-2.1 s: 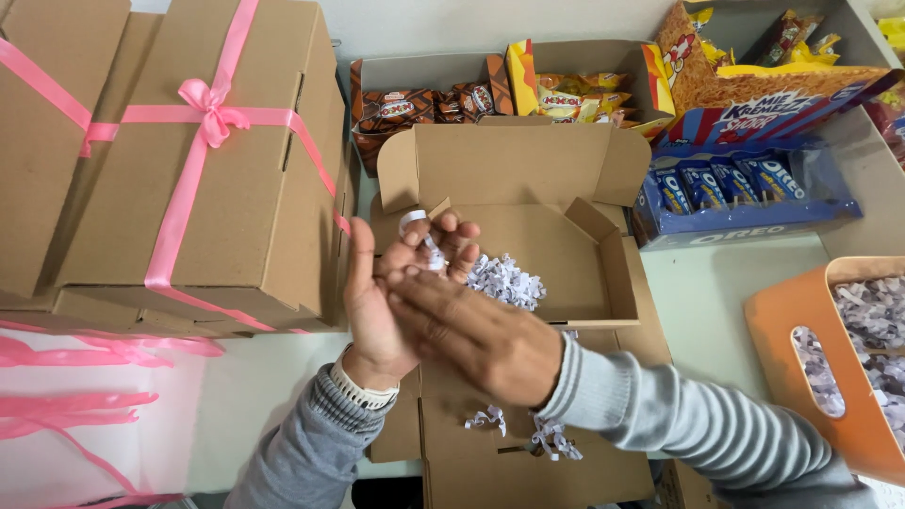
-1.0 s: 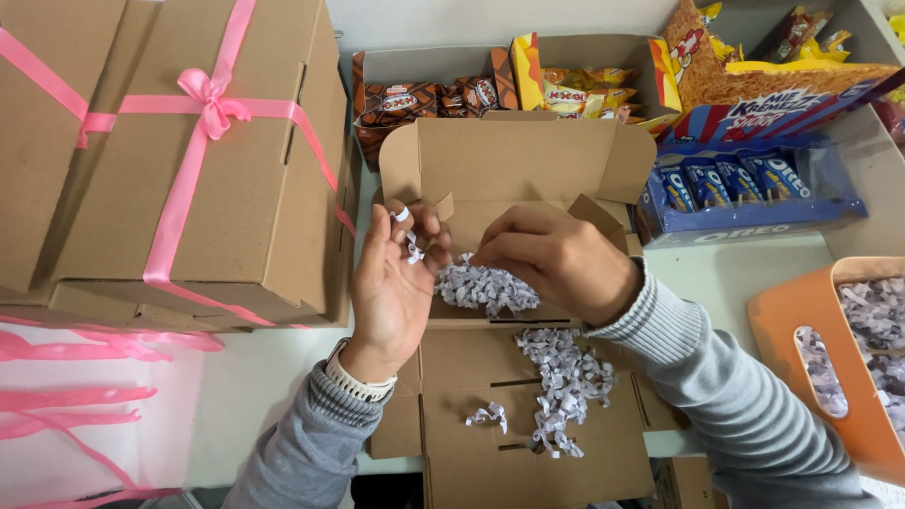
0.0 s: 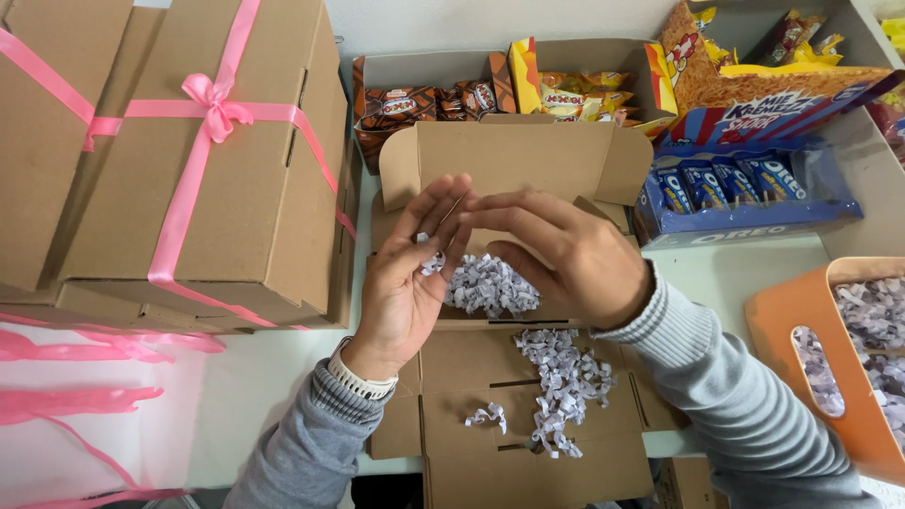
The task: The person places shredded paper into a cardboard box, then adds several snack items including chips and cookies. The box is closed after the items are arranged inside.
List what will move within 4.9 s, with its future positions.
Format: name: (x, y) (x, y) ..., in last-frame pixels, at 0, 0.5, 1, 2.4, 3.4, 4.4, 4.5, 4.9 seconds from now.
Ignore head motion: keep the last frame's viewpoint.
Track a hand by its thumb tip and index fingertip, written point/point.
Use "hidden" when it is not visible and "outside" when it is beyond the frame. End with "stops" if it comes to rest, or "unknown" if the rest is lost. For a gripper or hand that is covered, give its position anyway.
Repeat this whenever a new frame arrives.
curled white paper shreds: (431, 259) (405, 249) hidden hidden hidden hidden hidden hidden
small tuft of shredded paper: (486, 416) (486, 416) (486, 416) (486, 416) hidden hidden (528, 243) hidden
left hand: (439, 237)/(447, 179) (374, 221)/(436, 169) (327, 221)/(425, 159) (340, 210)/(422, 163) (332, 220)/(431, 172) (422, 236)/(489, 201) (468, 257)/(502, 249) (502, 284)/(486, 305)
right hand: (483, 244)/(462, 224) (422, 356)/(397, 283) (460, 306)/(423, 272) (472, 369)/(467, 353) (440, 332)/(402, 291) (515, 238)/(507, 233) (524, 237)/(522, 241) (520, 272)/(521, 266)

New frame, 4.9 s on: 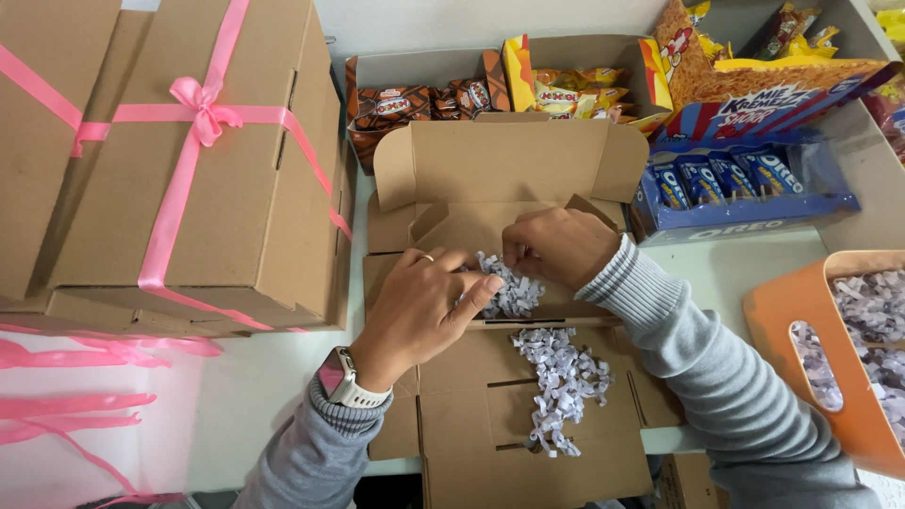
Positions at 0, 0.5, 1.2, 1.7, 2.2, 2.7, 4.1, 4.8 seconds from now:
tangled clump of shredded paper: (542, 345) (542, 345) (542, 345) (527, 350) (511, 356) (507, 308) (415, 235) (428, 187)
left hand: (497, 283)/(482, 305) (483, 269)/(482, 281) (469, 256)/(487, 253) (472, 261)/(493, 252) (496, 340)/(528, 265) (519, 361)/(528, 332) (407, 229)/(423, 260) (431, 182)/(444, 212)
right hand: (516, 271)/(518, 265) (514, 258)/(514, 259) (518, 299)/(532, 301) (524, 347)/(518, 361) (507, 339)/(510, 338) (524, 285)/(505, 283) (478, 301)/(441, 282) (497, 309)/(461, 291)

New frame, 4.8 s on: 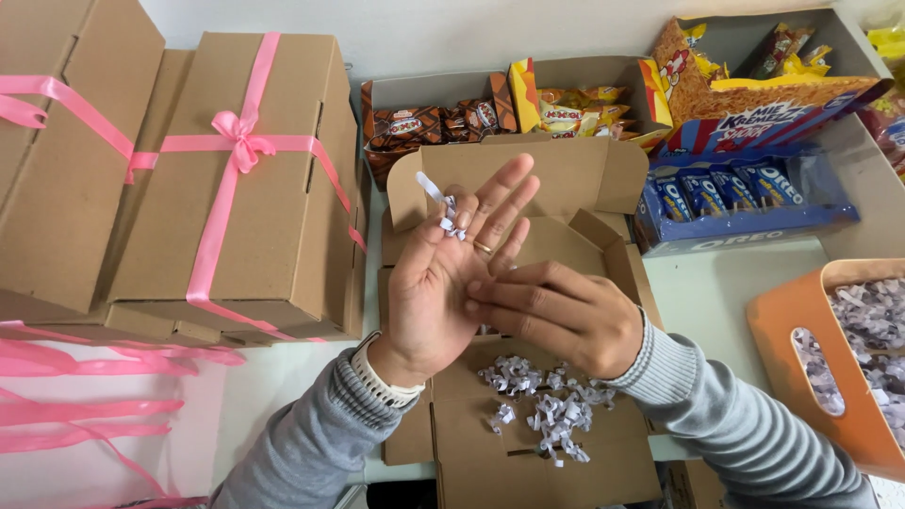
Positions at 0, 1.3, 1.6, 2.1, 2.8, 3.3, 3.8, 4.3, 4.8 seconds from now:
tangled clump of shredded paper: (445, 212) (481, 255) (495, 255) (511, 256) (483, 260) (468, 263) hidden hidden hidden
left hand: (449, 209)/(460, 234) (484, 263)/(487, 257) (492, 273)/(494, 266) (506, 314)/(525, 243) (459, 250)/(464, 246) (462, 252)/(467, 246) (466, 257)/(473, 244) (465, 281)/(471, 275) (461, 292)/(477, 289)
right hand: (509, 322)/(475, 306) (528, 312)/(522, 311) (531, 279)/(514, 249) (531, 279)/(515, 279) (511, 277)/(511, 274) (480, 279)/(473, 290) (574, 331)/(559, 314) (575, 378)/(567, 362) (582, 375)/(567, 357)

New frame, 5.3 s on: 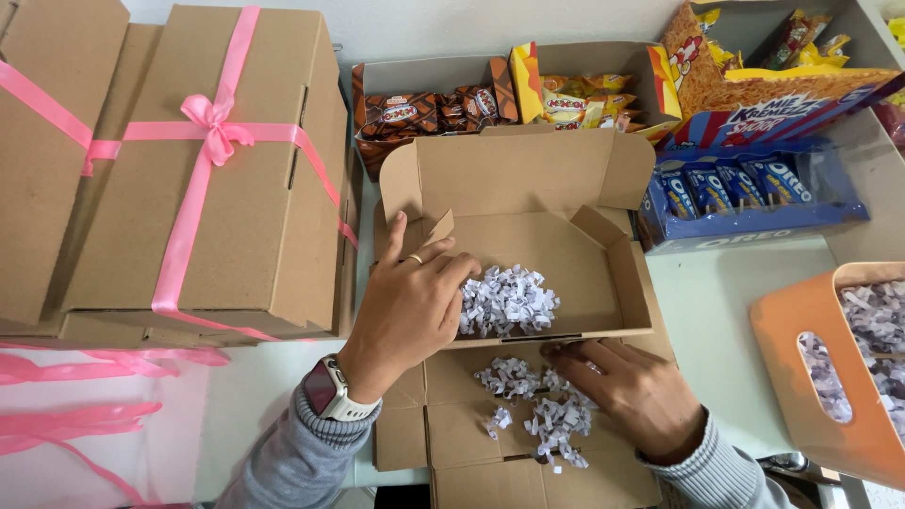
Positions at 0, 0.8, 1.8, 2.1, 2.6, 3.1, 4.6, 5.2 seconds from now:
small wad of shredded paper: (554, 352) (576, 342) hidden hidden hidden hidden hidden hidden
small clump of shredded paper: (600, 384) (600, 384) (600, 384) (600, 384) (594, 368) (543, 371) (455, 246) (452, 209)
left hand: (450, 278)/(472, 273) (498, 304)/(530, 291) (490, 291)/(510, 290) (492, 292)/(509, 292) (507, 313)/(524, 302) (526, 362)/(542, 368) (322, 234)/(444, 249) (441, 174)/(459, 178)
right hand: (585, 368)/(552, 355) (593, 354)/(581, 340) (600, 320)/(576, 314) (611, 419)/(585, 360) (614, 372)/(589, 359) (558, 386)/(554, 355) (475, 397)/(437, 343) (506, 283)/(497, 276)

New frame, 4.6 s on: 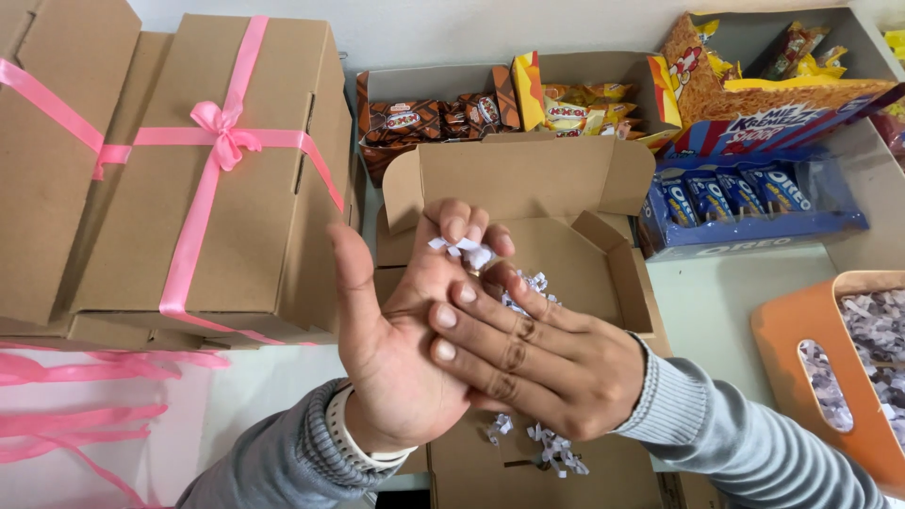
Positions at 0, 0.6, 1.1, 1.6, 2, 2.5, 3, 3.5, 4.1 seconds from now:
mound of shredded white paper: (527, 290) (527, 290) (527, 290) (527, 290) (527, 290) (527, 290) (527, 290) (514, 305) (509, 316)
small clump of shredded paper: (462, 250) (459, 213) (474, 212) (493, 231) (474, 264) (472, 267) (471, 269) hidden hidden
left hand: (332, 238)/(451, 254) (448, 180)/(465, 184) (470, 200)/(501, 148) (495, 221)/(507, 143) (363, 179)/(486, 106) (383, 189)/(487, 109) (483, 200)/(521, 137) (493, 336)/(480, 273) (468, 327)/(468, 278)
right hand: (480, 400)/(442, 346) (509, 287)/(500, 281) (511, 277)/(485, 283) (537, 267)/(519, 174) (472, 381)/(435, 309) (540, 281)/(496, 255) (485, 302)/(461, 300) (514, 312)/(512, 261) (537, 343)/(503, 275)

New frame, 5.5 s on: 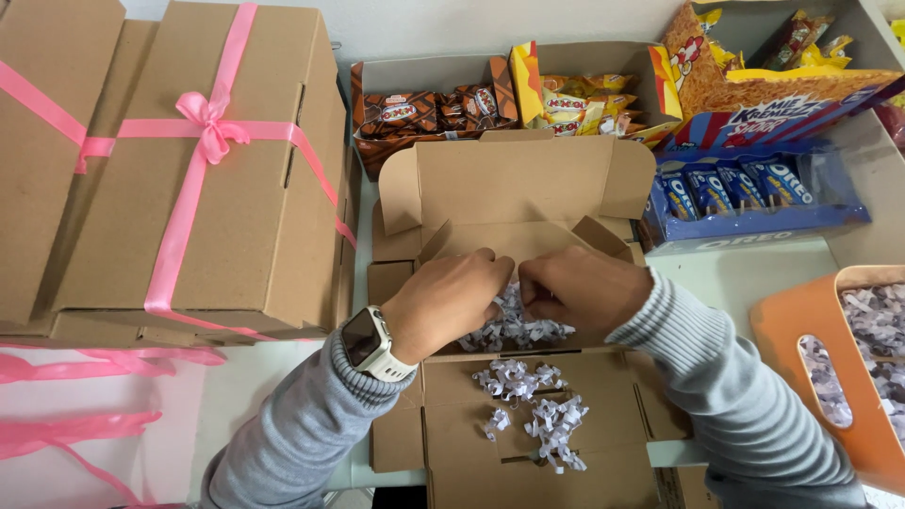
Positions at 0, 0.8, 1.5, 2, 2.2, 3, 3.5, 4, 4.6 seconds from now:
small scrap of white paper: hidden hidden (564, 297) (550, 249) (535, 256) hidden hidden hidden hidden
left hand: (492, 305)/(490, 286) (474, 220)/(490, 228) (483, 229)/(513, 227) (552, 268)/(544, 228) (520, 269)/(528, 237) (472, 289)/(468, 303) (465, 282)/(478, 299) (482, 267)/(495, 275) (365, 169)/(516, 103)
right hand: (525, 314)/(533, 302) (531, 381)/(523, 392) (570, 303)/(548, 293) (567, 251)/(561, 235) (557, 262)/(562, 253) (540, 325)/(551, 316) (558, 386)/(554, 402) (566, 375)/(548, 378) (450, 384)/(435, 301)

